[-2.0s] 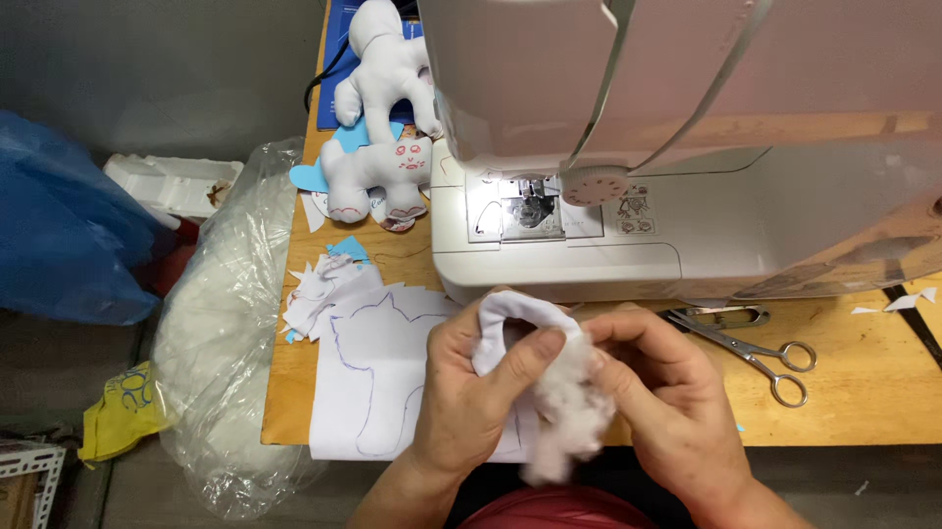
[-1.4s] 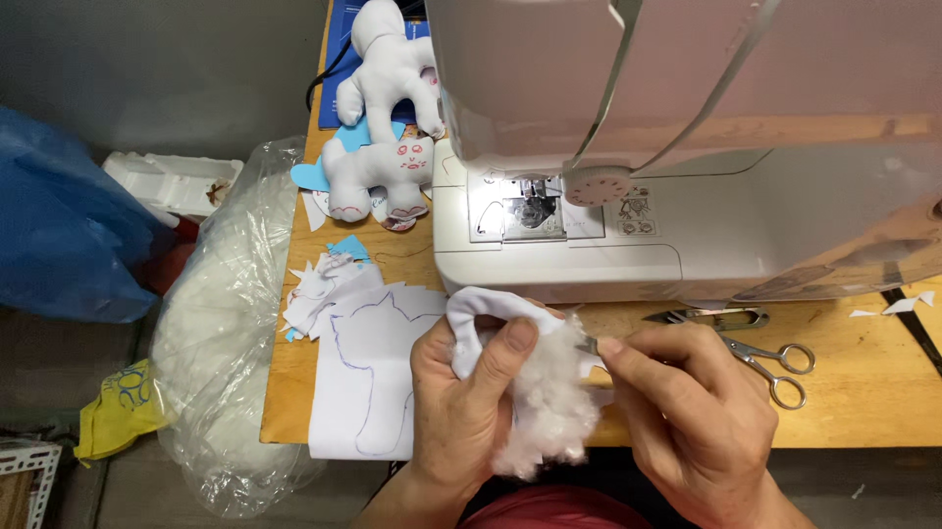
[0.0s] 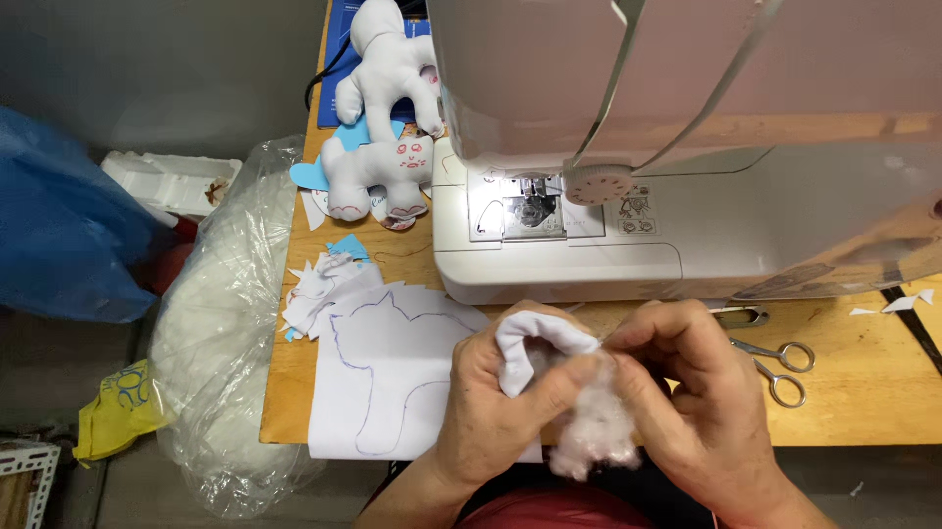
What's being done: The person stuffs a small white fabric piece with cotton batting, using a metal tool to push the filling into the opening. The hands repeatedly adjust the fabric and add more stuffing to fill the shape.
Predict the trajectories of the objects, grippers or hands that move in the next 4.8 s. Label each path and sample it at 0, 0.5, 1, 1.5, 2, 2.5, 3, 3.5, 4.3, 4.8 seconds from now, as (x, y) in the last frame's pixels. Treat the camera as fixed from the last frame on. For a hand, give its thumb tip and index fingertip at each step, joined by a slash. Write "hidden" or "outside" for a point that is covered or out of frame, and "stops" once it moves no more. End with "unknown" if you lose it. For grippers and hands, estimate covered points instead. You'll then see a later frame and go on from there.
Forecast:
small white fabric tube: (527, 326) (490, 301) (503, 312) (526, 313) (531, 357) (563, 318) (561, 298) (556, 288) (546, 293) (562, 306)
wad of cotton batting: (593, 420) (570, 379) (595, 381) (618, 353) (604, 339) (590, 381) (587, 352) (572, 322) (578, 342) (576, 356)
long metal tweezers: hidden (592, 339) hidden hidden hidden (650, 361) (607, 358) (568, 356) (613, 336) hidden
left hand: (584, 357)/(580, 346) (546, 325)/(536, 321) (563, 335)/(562, 333) (546, 382)/(558, 277) (549, 354)/(543, 325) (575, 350)/(548, 317) (552, 336)/(561, 306) (555, 336)/(535, 292) (545, 332)/(528, 297) (550, 340)/(534, 306)
right hand: (614, 365)/(625, 347) (630, 357)/(617, 355) (620, 356)/(618, 349) (619, 361)/(623, 333) (605, 377)/(587, 353) (637, 408)/(660, 355) (613, 350)/(608, 354) (587, 369)/(578, 342) (640, 357)/(621, 335) (625, 366)/(605, 354)

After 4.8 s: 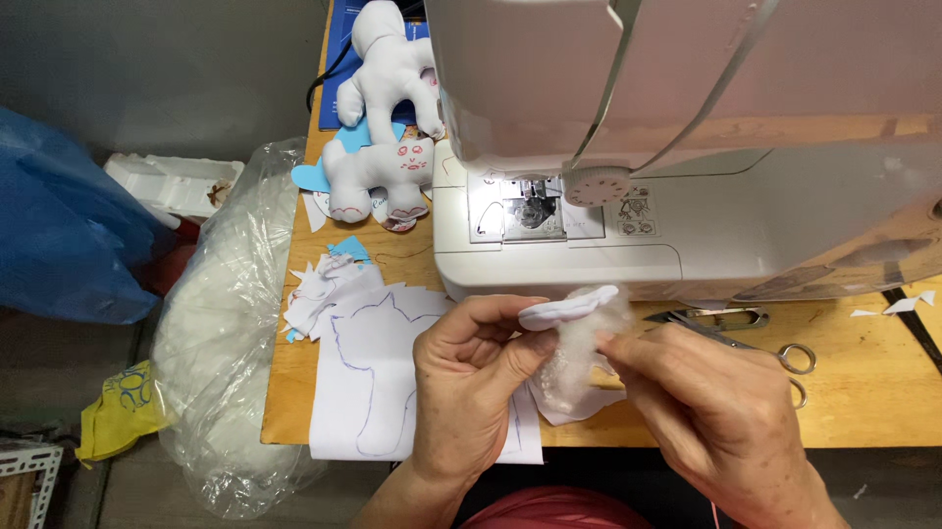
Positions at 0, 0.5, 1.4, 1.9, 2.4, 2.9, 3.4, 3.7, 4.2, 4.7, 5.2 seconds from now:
small white fabric tube: (564, 307) (557, 301) (557, 285) (569, 306) (559, 302) (552, 294) (559, 291) (545, 293) (556, 292) (542, 296) (535, 293)
wad of cotton batting: (577, 357) (583, 361) (584, 356) (566, 375) (579, 380) (571, 376) (590, 369) (586, 368) (587, 370) (585, 362) (567, 355)
left hand: (551, 341)/(535, 307) (563, 346)/(553, 310) (582, 348)/(558, 298) (557, 335)/(562, 308) (573, 339)/(566, 342) (555, 330)/(554, 341) (562, 332)/(565, 309) (533, 311)/(537, 310) (546, 321)/(558, 332) (563, 336)/(546, 296) (543, 329)/(521, 285)
right hand: (626, 367)/(606, 354) (613, 362)/(601, 346) (609, 365)/(576, 321) (591, 359)/(583, 350) (592, 361)/(580, 355) (595, 386)/(569, 379) (609, 366)/(595, 394) (594, 371)/(571, 379) (591, 367)/(567, 380) (614, 376)/(582, 340) (644, 378)/(617, 373)

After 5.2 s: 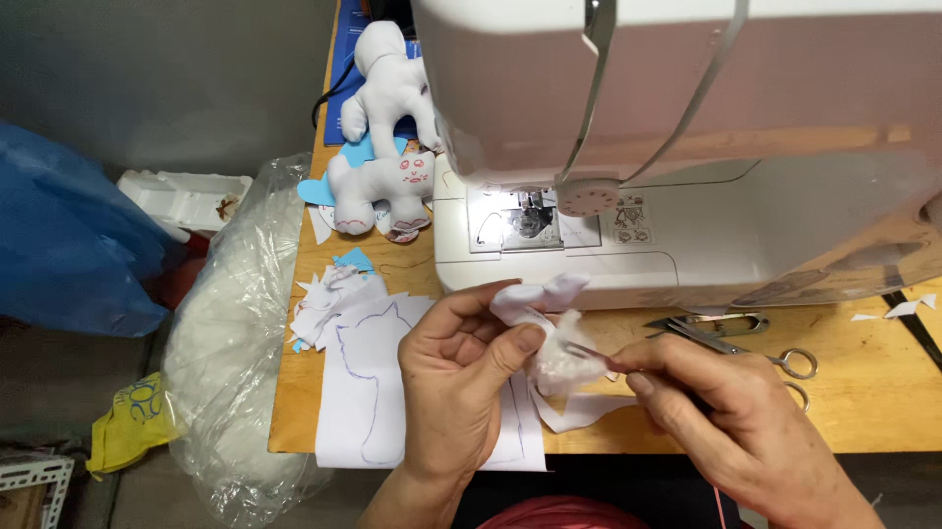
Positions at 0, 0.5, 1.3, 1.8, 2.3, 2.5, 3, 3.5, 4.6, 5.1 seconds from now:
small white fabric tube: (530, 300) (543, 299) (543, 298) (569, 308) (493, 271) (523, 280) (528, 279) (548, 284) (554, 265) (592, 285)
wad of cotton batting: (562, 360) (585, 370) (578, 374) (594, 375) (537, 338) (562, 351) (577, 355) (580, 379) (590, 357) (596, 395)
long metal tweezers: (601, 357) hidden hidden hidden (619, 356) (778, 354) (730, 363) (643, 395) (716, 381) (640, 383)
left hand: (539, 335)/(517, 293) (563, 350)/(534, 301) (554, 345)/(529, 311) (583, 360)/(555, 323) (507, 318)/(478, 285) (539, 327)/(517, 282) (544, 325)/(530, 282) (554, 338)/(545, 300) (556, 314)/(548, 283) (592, 344)/(582, 311)
right hand: (640, 383)/(614, 377) (623, 384)/(604, 372) (637, 389)/(594, 356) (631, 395)/(607, 356) (641, 375)/(632, 384) (746, 374)/(737, 358) (680, 366)/(699, 358) (658, 425)/(657, 409) (646, 358)/(657, 392) (629, 400)/(638, 367)

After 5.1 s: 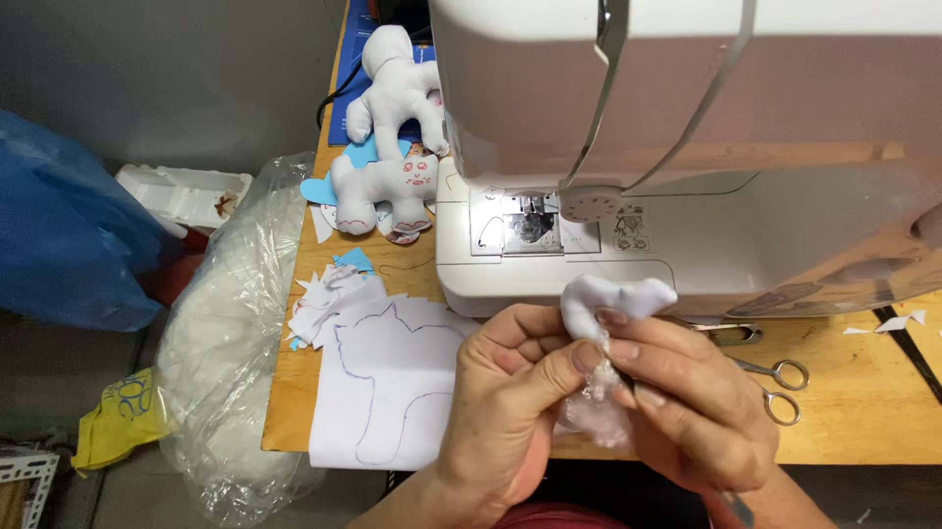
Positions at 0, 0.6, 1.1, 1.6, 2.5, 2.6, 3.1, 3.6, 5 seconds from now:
small white fabric tube: (595, 295) (563, 285) (587, 301) (576, 341) (584, 370) (581, 375) (544, 428) (575, 350) (607, 393)
wad of cotton batting: (596, 404) (606, 400) (594, 403) (662, 387) (658, 303) (647, 290) (535, 479) (642, 337) (620, 347)
long metal tweezers: (640, 394) (711, 424) (728, 384) (743, 350) (727, 349) (727, 358) (654, 383) (717, 318) (712, 291)
left hand: (594, 354)/(584, 321) (575, 334)/(575, 320) (600, 351)/(588, 351) (573, 358)/(562, 335) (582, 347)/(586, 326) (582, 347)/(586, 327) (573, 309)/(580, 308) (574, 340)/(567, 315) (600, 345)/(589, 340)
right hand: (629, 410)/(639, 378) (660, 396)/(659, 398) (641, 414)/(643, 397) (701, 354)/(713, 351) (688, 351)/(694, 355) (678, 354)/(688, 356) (597, 402)/(605, 405) (650, 339)/(657, 325) (659, 327)/(652, 325)

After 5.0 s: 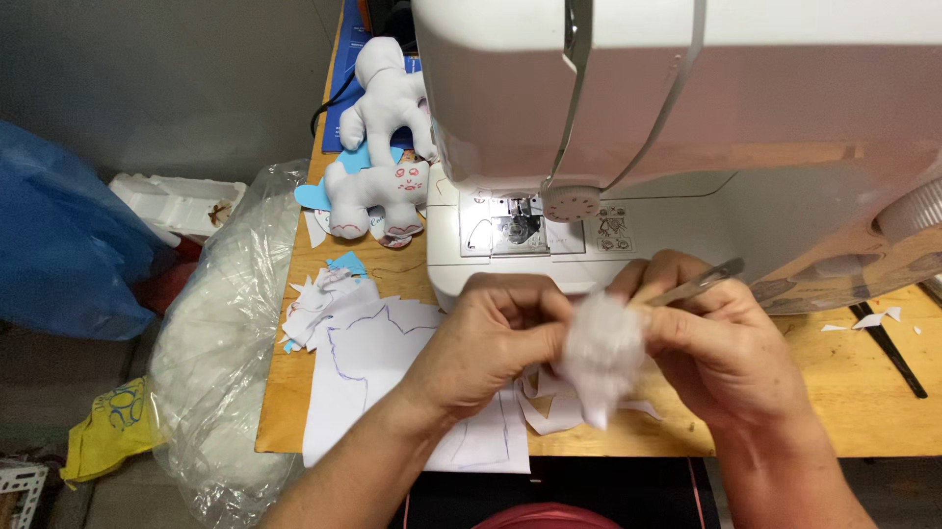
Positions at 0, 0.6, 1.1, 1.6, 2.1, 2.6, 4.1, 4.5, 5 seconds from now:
small white fabric tube: (592, 385) (530, 352) (513, 348) (519, 341) (517, 344) (554, 309) (558, 299) (550, 297) (545, 309)
wad of cotton batting: (603, 341) (620, 314) (603, 280) (617, 297) (615, 325) (655, 341) (589, 330) (586, 330) (573, 339)
long metal tweezers: (689, 287) (747, 389) (603, 338) (602, 337) (673, 384) hidden hidden hidden hidden
left hand: (585, 339)/(574, 335) (554, 336)/(549, 312) (539, 327)/(550, 304) (534, 324)/(541, 299) (558, 349)/(553, 315) (564, 356)/(573, 279) (554, 341)/(552, 307) (548, 326)/(544, 339) (542, 343)/(548, 341)
right hand: (641, 321)/(634, 320) (710, 389)/(722, 388) (642, 375)/(611, 335) (629, 362)/(603, 344) (616, 367)/(577, 342) (624, 348)/(613, 339) (602, 364)/(589, 358) (590, 375)/(579, 360) (569, 369)/(568, 364)

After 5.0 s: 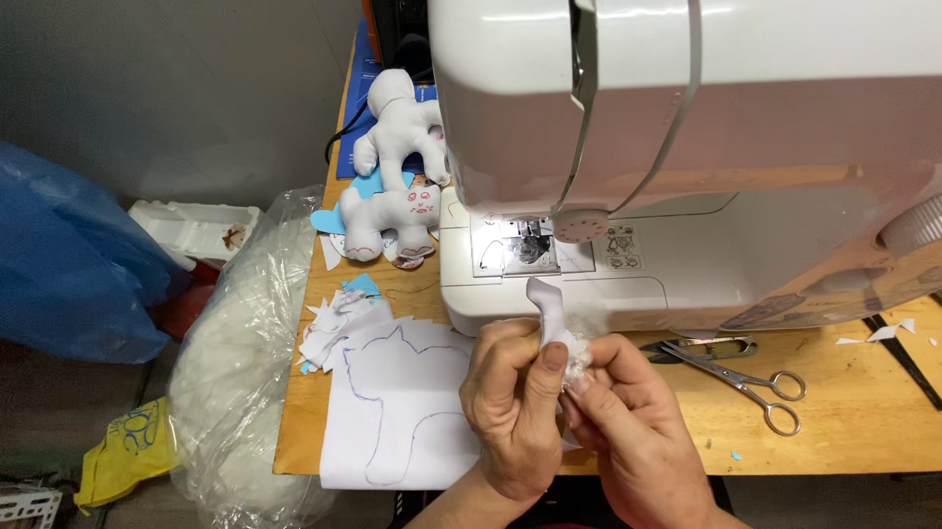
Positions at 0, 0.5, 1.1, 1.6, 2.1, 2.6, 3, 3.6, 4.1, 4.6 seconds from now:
small white fabric tube: (552, 319) (524, 303) (553, 318) (567, 303) (581, 325) (576, 319) (568, 330) (580, 314) (571, 318) (587, 326)
wad of cotton batting: (580, 348) (561, 329) (595, 355) (602, 326) (617, 340) (623, 337) (613, 345) (621, 328) (619, 333) (617, 343)
left hand: (549, 352)/(556, 350) (542, 332)/(540, 320) (571, 362)/(563, 351) (582, 362)/(548, 303) (604, 374)/(585, 346) (578, 347)/(581, 361) (576, 361)/(575, 350) (580, 333)/(568, 337) (575, 335)/(559, 314) (586, 334)/(581, 329)
right hand: (577, 378)/(576, 373) (607, 382)/(570, 340) (619, 399)/(587, 354) (612, 392)/(584, 336) (615, 399)/(601, 355) (612, 387)/(603, 353) (601, 389)/(592, 353) (616, 376)/(607, 344) (617, 376)/(602, 343) (620, 373)/(611, 347)

